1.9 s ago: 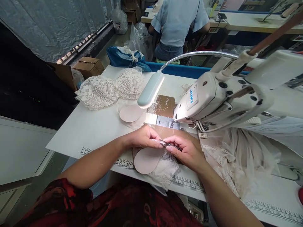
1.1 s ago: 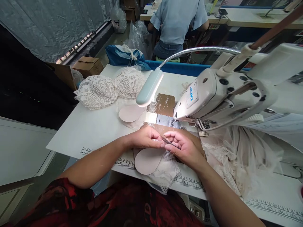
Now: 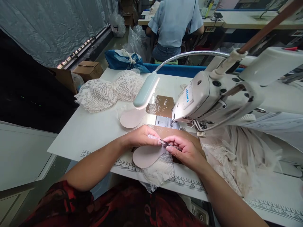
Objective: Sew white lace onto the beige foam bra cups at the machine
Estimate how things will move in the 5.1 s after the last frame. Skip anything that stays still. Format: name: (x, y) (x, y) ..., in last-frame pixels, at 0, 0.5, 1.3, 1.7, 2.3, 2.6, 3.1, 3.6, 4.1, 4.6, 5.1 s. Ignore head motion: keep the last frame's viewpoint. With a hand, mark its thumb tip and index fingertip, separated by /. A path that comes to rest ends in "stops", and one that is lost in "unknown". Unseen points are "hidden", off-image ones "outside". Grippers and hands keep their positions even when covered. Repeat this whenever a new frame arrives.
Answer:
metal thread snips: (168, 144) (171, 143) (175, 145) (172, 145) (168, 148) (178, 145) (178, 144) (168, 137) (171, 136) (167, 139) (164, 139)
beige foam bra cup with white lace: (151, 158) (152, 158) (160, 159) (159, 162) (159, 164) (160, 161) (169, 162) (169, 165) stops
beige foam bra cup with white lace: (132, 119) (132, 119) (132, 119) (132, 119) (132, 119) (132, 119) (143, 147) (142, 150) (145, 154) stops
left hand: (163, 144)/(163, 144) (164, 145)/(163, 146) (153, 152)/(152, 148) (165, 149)/(161, 148) (166, 151)/(160, 153) (157, 138)/(152, 139) (151, 128)/(148, 130) (150, 126)/(146, 133) (161, 140)/(156, 141) (161, 142)/(156, 143) (161, 143)/(154, 144)
right hand: (166, 147)/(162, 143) (165, 144)/(163, 135) (166, 147)/(164, 148) (171, 147)/(165, 141) (165, 149)/(162, 149) (169, 147)/(167, 138) (173, 147)/(169, 146) (159, 139)/(158, 139) (162, 137)/(161, 135) (163, 141)/(159, 137) (161, 139)/(159, 140)

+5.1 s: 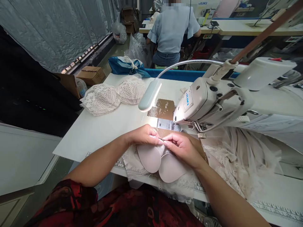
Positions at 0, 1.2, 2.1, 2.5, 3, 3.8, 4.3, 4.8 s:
metal thread snips: (167, 141) (171, 138) (166, 138) (172, 138) (177, 144) (174, 141) (175, 144) (172, 144)
beige foam bra cup with white lace: (151, 156) (151, 151) (150, 151) (149, 150) (158, 142) (164, 125) (165, 124) (163, 121)
left hand: (164, 144)/(157, 145) (160, 140)/(160, 135) (164, 140)/(163, 142) (162, 137)/(161, 139) (160, 153)/(158, 144) (164, 141)/(172, 132) (162, 137)/(172, 131) (164, 136)/(172, 132)
right hand: (164, 141)/(161, 142) (164, 138)/(164, 142) (165, 139)/(162, 137) (166, 140)/(167, 135) (175, 143)/(171, 146) (177, 144)/(172, 137) (181, 145)/(172, 139) (179, 145)/(171, 136)

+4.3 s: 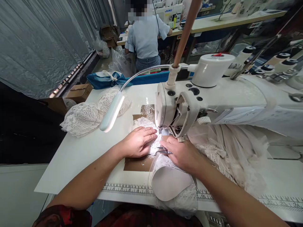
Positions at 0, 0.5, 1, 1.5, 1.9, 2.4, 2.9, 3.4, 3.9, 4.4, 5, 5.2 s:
metal thread snips: (164, 151) (162, 151) (163, 149) (166, 144) (186, 169) (167, 162) (174, 167) (181, 172) (298, 181) (240, 193) outside (258, 179)
beige foam bra cup with white lace: (170, 183) (170, 183) (170, 183) (170, 183) (171, 180) (150, 177) (107, 102) (114, 103) stops
beige foam bra cup with white lace: (148, 132) (146, 130) (146, 129) (146, 127) (141, 133) (111, 156) (75, 125) (80, 120) stops
beige foam bra cup with white lace: hidden hidden hidden hidden hidden hidden hidden hidden hidden (248, 163) (257, 182) (234, 179)
left hand: (149, 146)/(158, 137) (151, 145)/(158, 138) (152, 144)/(159, 139) (152, 141)/(158, 134) (141, 138)/(145, 137) (104, 156)/(99, 159) (72, 122)/(72, 114) (119, 150)/(122, 137) (249, 163)/(253, 151) (251, 140)/(236, 138) (266, 172)/(240, 180) (238, 179)/(226, 188)
right hand: (170, 151)/(161, 145) (168, 150)/(159, 142) (168, 148)/(161, 141) (163, 144)/(163, 139) (178, 172)/(184, 175) (156, 164)/(157, 163) (109, 118)/(103, 112) (185, 175)/(168, 164) (275, 169)/(273, 155) (250, 191)/(235, 185) (285, 196)/(279, 180) (250, 176)/(236, 159)

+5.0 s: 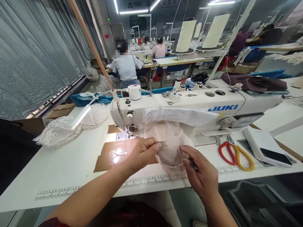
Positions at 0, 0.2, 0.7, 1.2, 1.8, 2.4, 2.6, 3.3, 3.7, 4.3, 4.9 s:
metal thread snips: (193, 165) (179, 155) (176, 158) (184, 179) (172, 161) (100, 170) (93, 172) (145, 153) (142, 153) (147, 155) (147, 155)
beige foam bra cup with white lace: hidden hidden (134, 148) (134, 148) (111, 155) (89, 161) (89, 162) (83, 167) (86, 166) (91, 179) (106, 190)
beige foam bra cup with white lace: (170, 153) (162, 156) (162, 163) (158, 182) (59, 196) (60, 203) (60, 206) (32, 183) (54, 169) stops
left hand: (163, 141)/(159, 152) (151, 148)/(151, 158) (146, 178)/(150, 175) (150, 172)/(155, 178) (57, 177)/(65, 177) (83, 185)/(97, 174) (83, 188)/(93, 180) (60, 155)/(67, 148) (79, 176)/(84, 169) (89, 178)/(96, 159) (114, 146)/(118, 144)
right hand: (184, 159)/(179, 149) (174, 154)/(171, 146) (170, 157)/(173, 157) (172, 175)/(172, 180) (168, 162)/(164, 154) (100, 174)/(101, 169) (91, 174)/(92, 173) (144, 156)/(145, 149) (141, 157)/(141, 150) (89, 185)/(95, 179) (103, 184)/(107, 180)

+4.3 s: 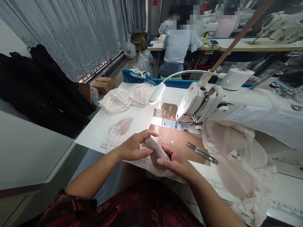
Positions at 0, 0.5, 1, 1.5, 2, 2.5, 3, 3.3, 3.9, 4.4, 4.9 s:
beige foam bra cup with white lace: (157, 155) (173, 171) (196, 193) (187, 156) (170, 178) (172, 179) (169, 170) (174, 160) (173, 159) (161, 166) (163, 167)
left hand: (152, 152)/(158, 139) (171, 132)/(171, 130) (166, 133)/(172, 127) (168, 194)/(182, 166) (159, 181)/(162, 183) (165, 172)/(161, 174) (170, 164)/(162, 169) (146, 143)/(165, 152) (153, 179)/(154, 175) (162, 171)/(163, 164) (166, 160)/(165, 162)
right hand: (156, 160)/(154, 155) (170, 165)/(166, 160) (198, 182)/(195, 190) (189, 195)/(183, 185) (193, 176)/(195, 176) (178, 176)/(183, 173) (178, 166)/(175, 172) (187, 158)/(182, 163) (178, 158)/(181, 164) (167, 162)/(168, 168) (167, 161)/(167, 159)

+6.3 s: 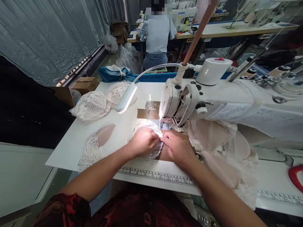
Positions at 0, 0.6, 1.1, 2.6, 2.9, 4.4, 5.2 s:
beige foam bra cup with white lace: (150, 138) (148, 130) (148, 126) (125, 138) (106, 136) stops
beige foam bra cup with white lace: (97, 144) (97, 144) (97, 144) hidden hidden (150, 161) (149, 162)
left hand: (159, 140)/(156, 143) (159, 131)/(162, 129) (158, 129)/(160, 125) (129, 148)/(130, 140) (125, 166)/(126, 143) (139, 169)/(142, 163) (123, 148)/(137, 147)
right hand: (166, 141)/(160, 143) (169, 139)/(160, 133) (169, 139)/(160, 134) unknown

